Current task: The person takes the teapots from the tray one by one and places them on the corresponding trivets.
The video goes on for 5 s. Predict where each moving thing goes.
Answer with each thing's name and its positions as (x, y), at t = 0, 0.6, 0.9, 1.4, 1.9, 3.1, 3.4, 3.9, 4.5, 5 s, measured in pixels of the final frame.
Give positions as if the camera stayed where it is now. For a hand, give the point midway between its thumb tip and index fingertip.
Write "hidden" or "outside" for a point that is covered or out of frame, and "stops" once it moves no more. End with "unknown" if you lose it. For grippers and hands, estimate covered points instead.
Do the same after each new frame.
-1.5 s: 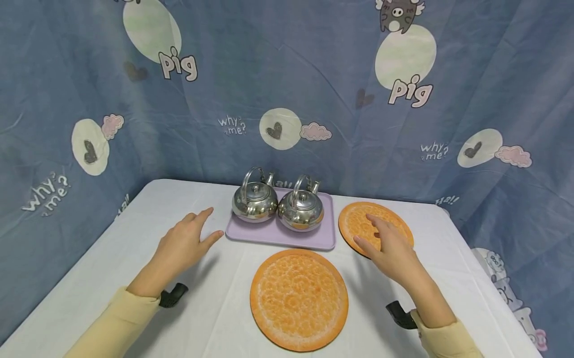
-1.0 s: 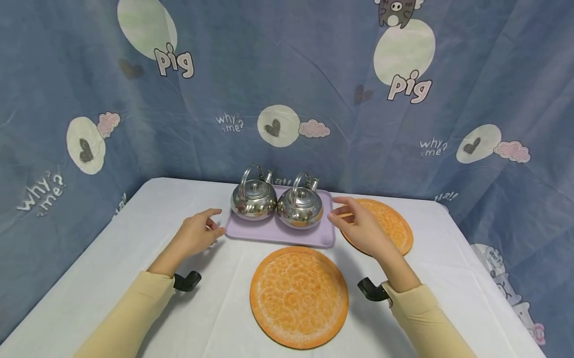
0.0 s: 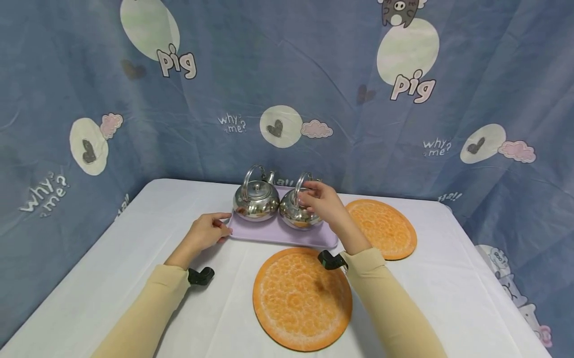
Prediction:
stainless steel teapot: (300, 209) (301, 208) (301, 206) (305, 200) (321, 198) (366, 205) (375, 210) (382, 216) stops
right hand: (292, 188) (292, 181) (293, 181) (297, 179) (315, 177) (365, 183) (373, 188) (380, 194) (382, 193) (385, 180)

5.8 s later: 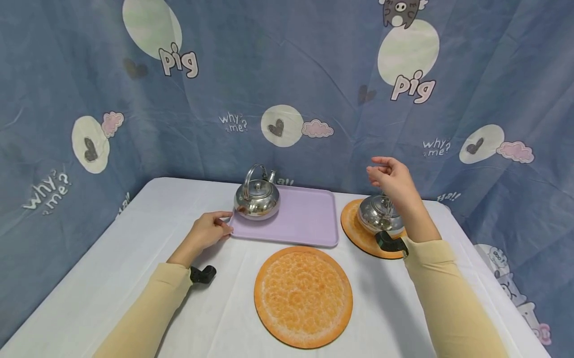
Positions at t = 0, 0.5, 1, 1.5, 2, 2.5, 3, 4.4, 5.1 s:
stainless steel teapot: (257, 199) (257, 199) (257, 199) (257, 199) (257, 199) (257, 199) (257, 199) (264, 198) (275, 196)
right hand: (359, 162) (321, 162) (288, 166) (266, 168) (253, 170) (243, 174) (240, 174) (252, 175) (265, 173)

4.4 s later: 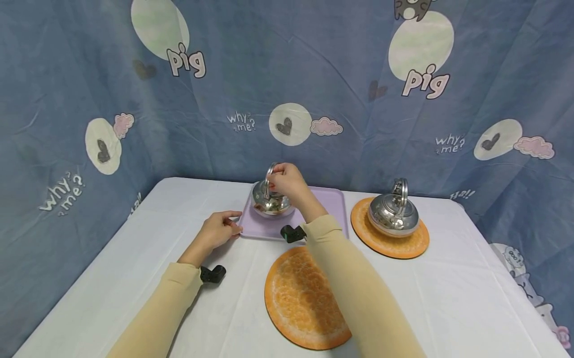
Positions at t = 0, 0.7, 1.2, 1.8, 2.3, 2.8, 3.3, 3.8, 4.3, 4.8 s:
stainless steel teapot: (273, 197) (283, 196) (290, 197) (295, 200) (303, 205) (308, 214) (312, 227) (314, 238) (317, 251) (317, 262)
right hand: (261, 174) (273, 173) (280, 175) (287, 178) (297, 183) (303, 194) (309, 209) (312, 220) (316, 235) (315, 248)

